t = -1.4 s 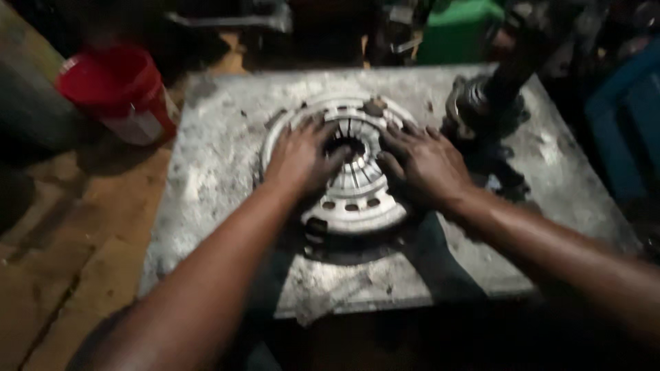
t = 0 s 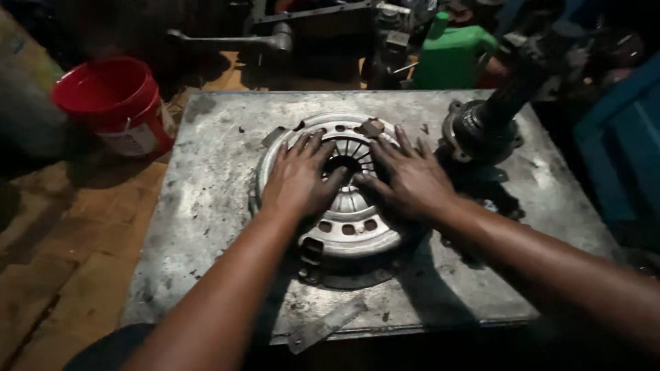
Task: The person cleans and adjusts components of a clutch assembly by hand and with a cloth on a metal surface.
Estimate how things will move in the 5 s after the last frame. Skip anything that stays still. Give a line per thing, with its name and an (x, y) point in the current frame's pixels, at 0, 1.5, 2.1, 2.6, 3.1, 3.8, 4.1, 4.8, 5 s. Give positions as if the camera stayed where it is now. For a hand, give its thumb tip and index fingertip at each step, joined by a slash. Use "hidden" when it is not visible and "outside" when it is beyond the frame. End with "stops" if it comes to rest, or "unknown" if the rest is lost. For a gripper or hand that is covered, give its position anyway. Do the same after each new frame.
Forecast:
left hand: (345, 172)/(331, 141) (345, 171)/(334, 139) (345, 173)/(332, 141) (346, 173)/(333, 141) (344, 175)/(327, 142) (341, 171)/(318, 134) (342, 172)/(320, 134) (340, 172)/(321, 136) (339, 168)/(319, 129)
right hand: (360, 183)/(374, 138) (361, 182)/(371, 124) (376, 207)/(381, 150) (366, 191)/(370, 140) (360, 187)/(369, 139) (367, 204)/(381, 143) (385, 205)/(388, 149) (371, 199)/(382, 142) (375, 210)/(386, 148)

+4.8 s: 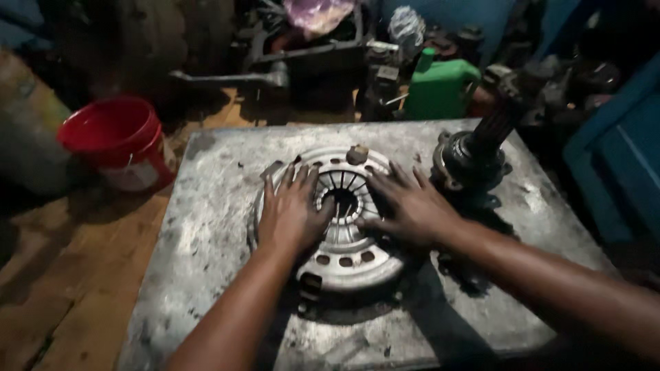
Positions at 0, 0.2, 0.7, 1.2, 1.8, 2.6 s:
right hand: (362, 227)/(371, 172) (366, 238)/(375, 178) (348, 219)/(372, 170) (366, 252)/(387, 193) (355, 240)/(386, 180) (411, 174)/(410, 173)

